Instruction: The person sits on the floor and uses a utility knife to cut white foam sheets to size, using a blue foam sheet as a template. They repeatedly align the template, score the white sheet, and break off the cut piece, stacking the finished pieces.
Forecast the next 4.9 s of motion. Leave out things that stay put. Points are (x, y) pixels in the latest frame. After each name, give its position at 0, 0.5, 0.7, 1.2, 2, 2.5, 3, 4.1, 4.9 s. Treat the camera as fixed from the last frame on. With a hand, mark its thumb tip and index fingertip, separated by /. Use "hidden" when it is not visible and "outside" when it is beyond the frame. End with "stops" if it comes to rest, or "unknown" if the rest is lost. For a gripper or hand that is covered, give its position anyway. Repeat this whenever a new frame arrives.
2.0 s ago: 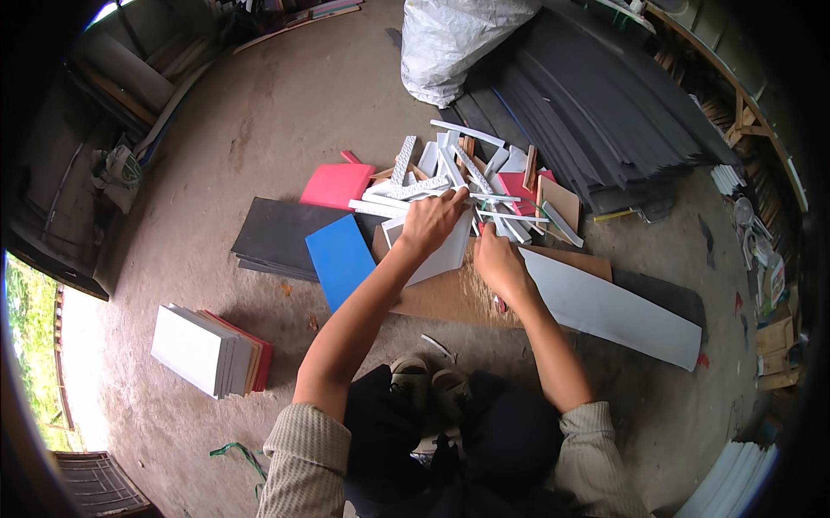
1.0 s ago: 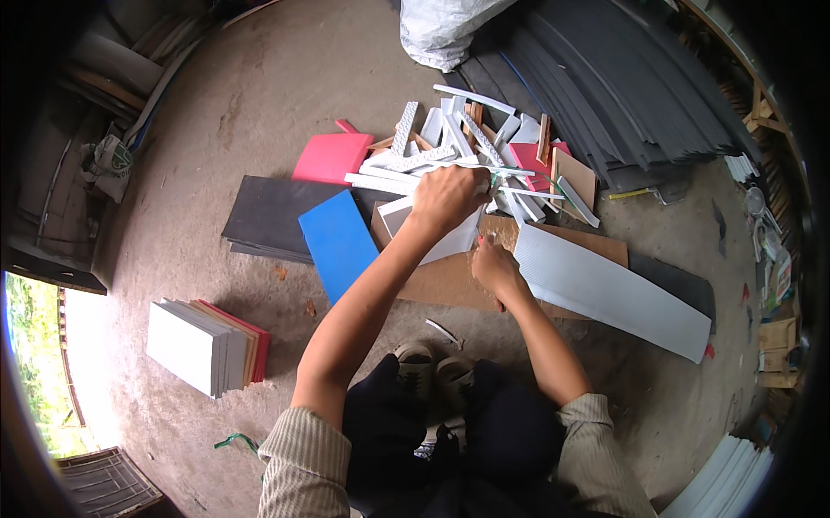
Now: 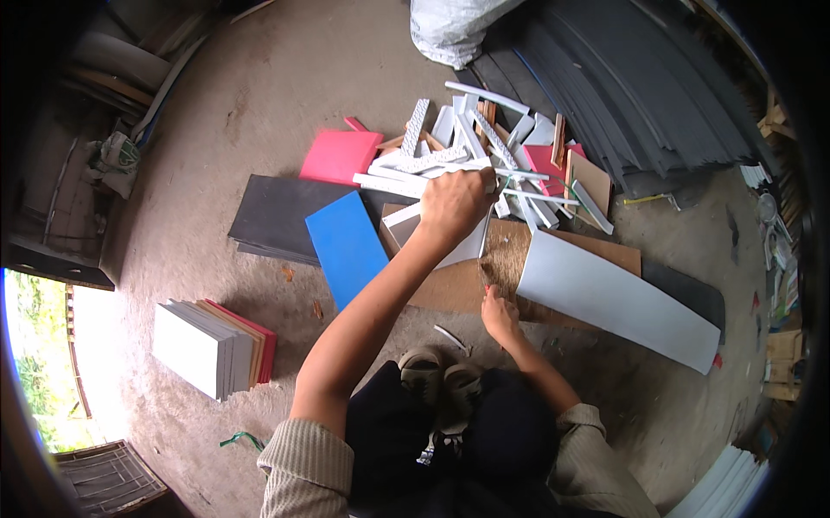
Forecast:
red utility knife: (490, 289) (486, 259) (489, 291) (489, 291) (489, 291) (489, 291) (489, 291) (611, 307) (658, 288)
rectangular white foam piece: (447, 237) (419, 209) (425, 196) (499, 199) (173, 355) (178, 362) (179, 355) stops
long white foam sheet: (620, 302) (620, 302) (620, 302) (620, 302) (620, 302) (620, 302) (624, 297) (611, 305) (588, 234)
thin white foam strip: hidden (400, 168) (392, 170) (417, 193) (427, 187) stops
left hand: (493, 195)/(482, 184) (361, 181)/(354, 187) (354, 200)/(356, 205) (412, 216)/(408, 231) (203, 385)/(195, 383) (207, 381)/(190, 390) (390, 313)/(376, 295) (533, 254)/(523, 230) (486, 188)/(485, 168)
right hand: (485, 294)/(493, 294) (483, 263)/(494, 252) (463, 248)/(472, 241) (504, 236)/(518, 217) (211, 345)/(210, 322) (233, 335)/(223, 317) (526, 265)/(528, 258) (602, 312)/(611, 310) (650, 282)/(659, 285)

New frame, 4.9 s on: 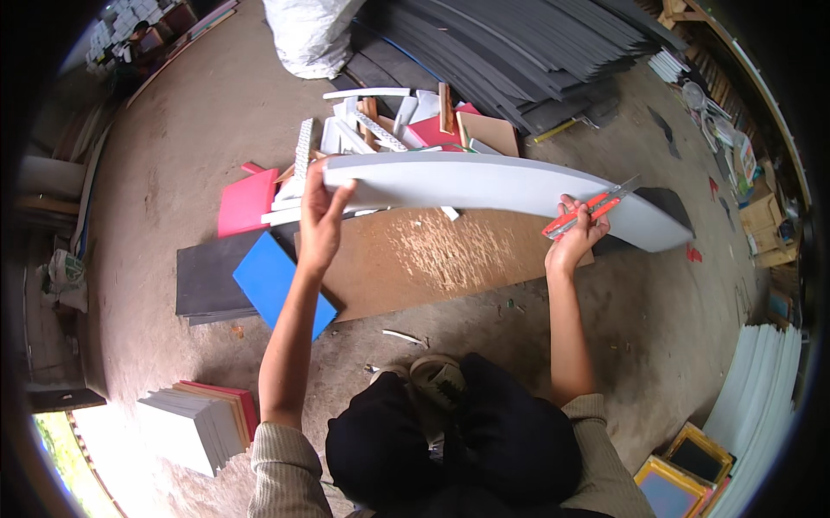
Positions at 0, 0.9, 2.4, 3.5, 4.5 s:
red utility knife: (586, 210) (510, 225) (470, 205) (487, 217) (487, 217)
blue foam template: (278, 285) (278, 285) (345, 274) (351, 262) (355, 262)
long white foam sheet: (506, 185) (451, 217) (446, 225) (432, 215) (444, 209)
left hand: (354, 183)/(347, 164) (316, 297)/(319, 280) (283, 266)/(288, 269) (300, 298)/(292, 284) (307, 295)/(286, 262)
right hand: (582, 207)/(594, 206) (505, 221)/(517, 214) (478, 214)/(487, 196) (414, 236)/(416, 214) (417, 239)/(420, 215)

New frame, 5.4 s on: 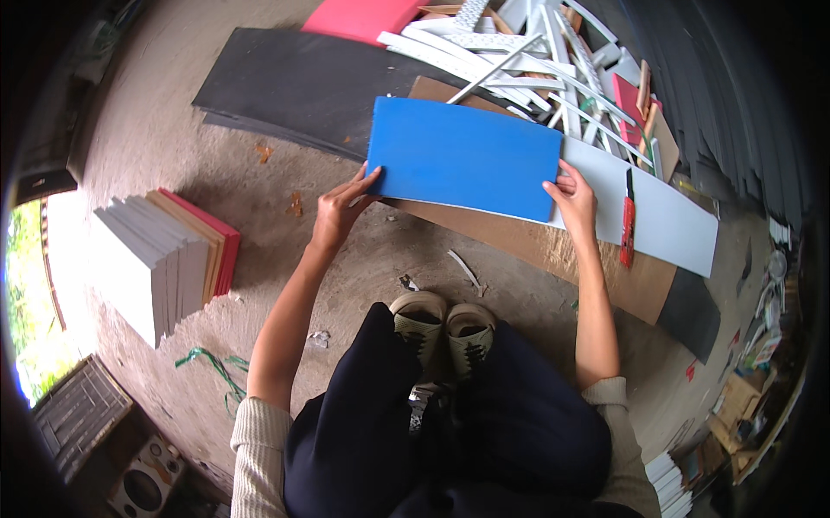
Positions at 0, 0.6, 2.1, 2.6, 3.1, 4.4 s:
red utility knife: (628, 220) (628, 220) (557, 159) (546, 259) (541, 245) (531, 301)
blue foam template: (466, 157) (477, 162) (514, 151) (500, 157) (513, 167) (503, 170)
left hand: (376, 198)/(382, 168) (369, 197)/(374, 168) (515, 223)/(533, 159) stops
right hand: (544, 184)/(558, 162) (537, 184)/(554, 163) (549, 166)/(556, 162) (541, 197)/(547, 194) (529, 261)/(536, 255) (534, 239)/(535, 236)

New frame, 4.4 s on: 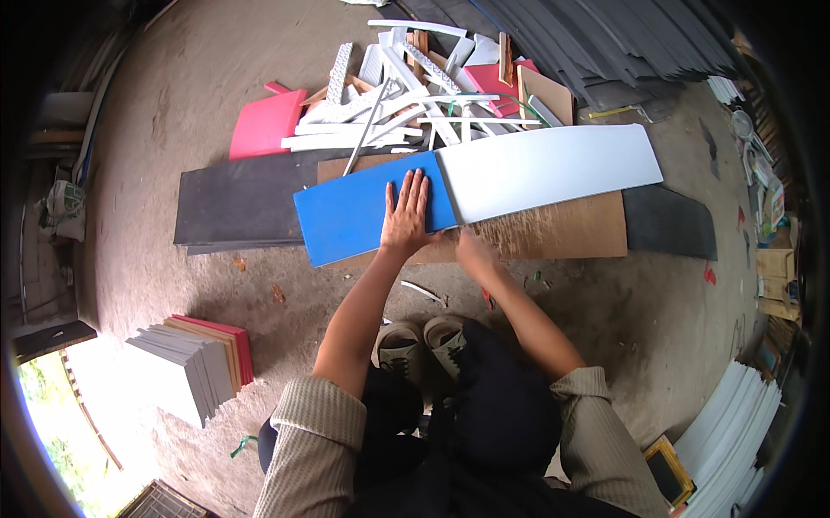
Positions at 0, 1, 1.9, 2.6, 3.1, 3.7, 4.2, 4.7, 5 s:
red utility knife: (485, 291) (476, 187) (486, 179) (480, 200) (480, 202) (472, 209) (469, 232) (532, 174) (530, 109)
blue foam template: (373, 208) (283, 148) stops
long white foam sheet: (490, 180) (490, 180) (497, 178) (504, 181) (505, 181) (502, 182) (501, 189) (577, 150) (577, 150)
left hand: (444, 233)/(427, 177) (291, 203)/(301, 176) (453, 167)/(439, 155) (461, 187)/(450, 181) (460, 192)/(452, 184) (458, 198)/(451, 192) (456, 199)/(449, 190) (405, 138)/(380, 122) (331, 120)/(283, 113)
right hand: (465, 241)/(469, 237) (470, 188)/(478, 182) (480, 187)/(488, 191) (474, 206)/(482, 205) (474, 212)/(484, 212) (466, 211)/(469, 211) (464, 236)/(471, 235) (492, 155)/(511, 144) (492, 103)/(515, 93)

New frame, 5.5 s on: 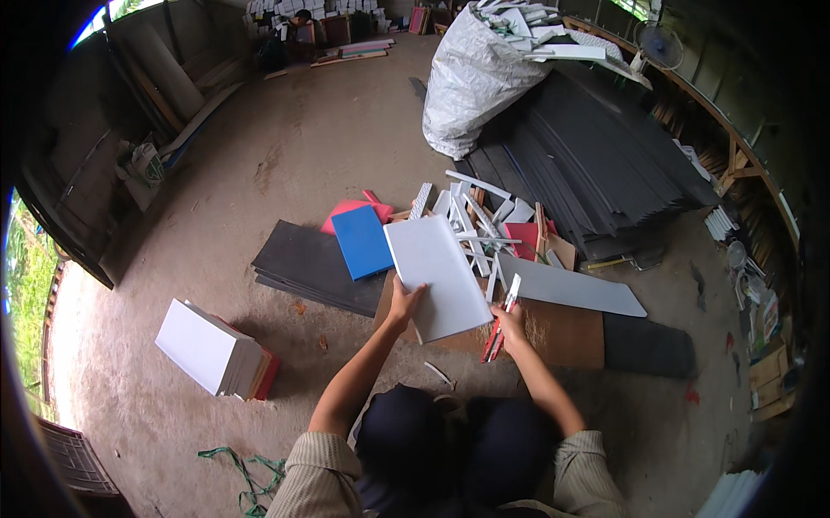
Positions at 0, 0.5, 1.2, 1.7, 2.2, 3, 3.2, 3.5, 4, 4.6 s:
red utility knife: (501, 322) (460, 309) (489, 303) (491, 324) stops
blue foam template: (362, 242) (362, 242) (375, 255) (420, 301) (350, 310) (326, 307) (329, 312) (356, 309) (363, 303) (385, 304)
rectangular white foam piece: (437, 277) (438, 314) (435, 312) (435, 312) (432, 323) (396, 309) (397, 313) (438, 312) (410, 310) (423, 307)
left hand: (423, 285)/(404, 270) (414, 309)/(395, 294) (354, 290)/(354, 291) (388, 336)/(389, 333) (316, 353)/(325, 351) (304, 356)/(312, 353) (306, 359)/(314, 355) (326, 350)/(334, 347) (336, 344)/(343, 341) (371, 342)/(360, 333)
right hand: (492, 307)/(499, 306) (455, 316)/(462, 306) (482, 309)/(494, 298) (472, 314)/(481, 301) (454, 326)/(463, 315) (422, 299)/(426, 293) (421, 302)/(424, 294) (461, 300)/(465, 293) (422, 302)/(424, 296) (428, 258)/(433, 260)

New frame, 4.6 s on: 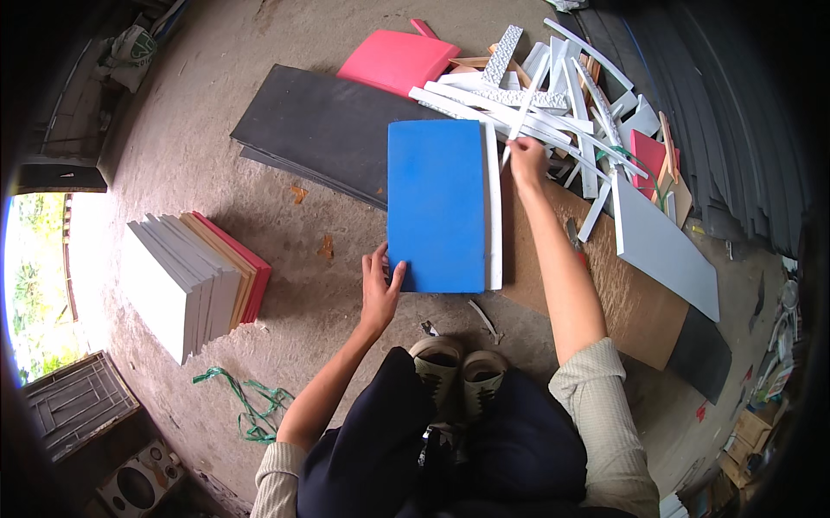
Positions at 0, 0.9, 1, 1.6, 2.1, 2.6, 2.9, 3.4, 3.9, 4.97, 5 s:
blue foam template: (436, 206) (442, 204) (442, 204) (450, 205) (450, 205) (463, 214) (465, 213) stops
rectangular white foam piece: (492, 207) (493, 205) (493, 205) (496, 203) (497, 202) (509, 209) (512, 210) (511, 211) (509, 208) (515, 211) (515, 211)
thin white foam strip: (524, 110) (584, 143) stops
left hand: (405, 263)/(390, 243) (419, 215)/(387, 186) (420, 215)/(386, 186) (424, 218)/(393, 190) (425, 218)/(393, 189) (440, 231)/(406, 205) (440, 228)/(406, 204) (482, 291)/(477, 231) (486, 296)/(494, 237) (482, 257)/(479, 175) (484, 257)/(481, 174)
right hand: (515, 137)/(521, 140) (502, 213)/(504, 201) (500, 213)/(502, 201) (501, 214)/(503, 201) (501, 214)/(502, 200) (514, 223)/(516, 208) (514, 222)/(516, 207) (515, 222)/(517, 208) (512, 221)/(513, 208) (566, 268)/(581, 250) (566, 263)/(580, 247)

